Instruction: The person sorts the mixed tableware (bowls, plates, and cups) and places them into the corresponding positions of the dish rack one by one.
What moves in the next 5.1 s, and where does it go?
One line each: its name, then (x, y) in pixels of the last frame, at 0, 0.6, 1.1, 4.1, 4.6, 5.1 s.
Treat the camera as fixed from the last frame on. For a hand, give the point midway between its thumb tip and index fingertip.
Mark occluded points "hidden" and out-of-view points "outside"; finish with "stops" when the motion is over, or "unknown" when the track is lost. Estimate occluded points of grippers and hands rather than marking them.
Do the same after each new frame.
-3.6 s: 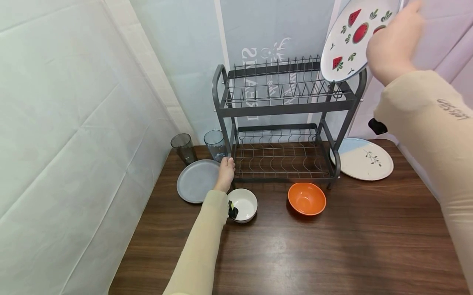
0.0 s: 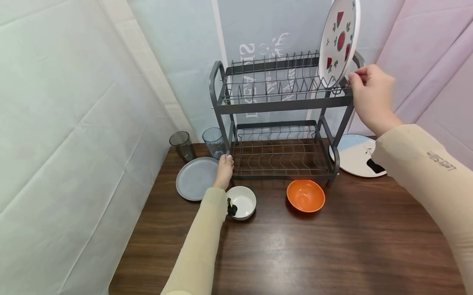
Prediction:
right hand: (356, 70) (384, 87) (386, 122) (381, 176) stops

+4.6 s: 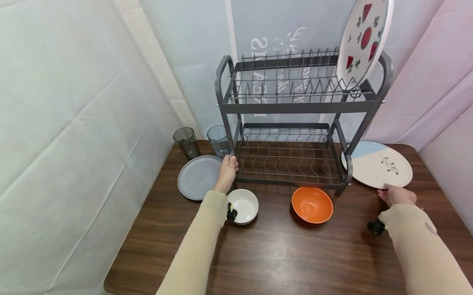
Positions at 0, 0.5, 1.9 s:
right hand: (395, 187) (395, 190) (410, 209)

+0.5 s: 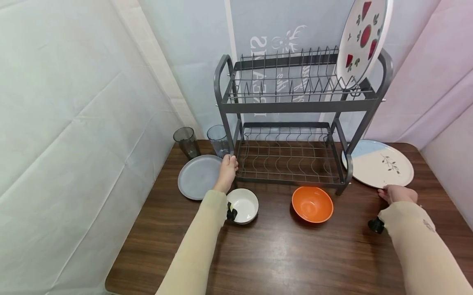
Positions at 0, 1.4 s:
right hand: (395, 189) (411, 208)

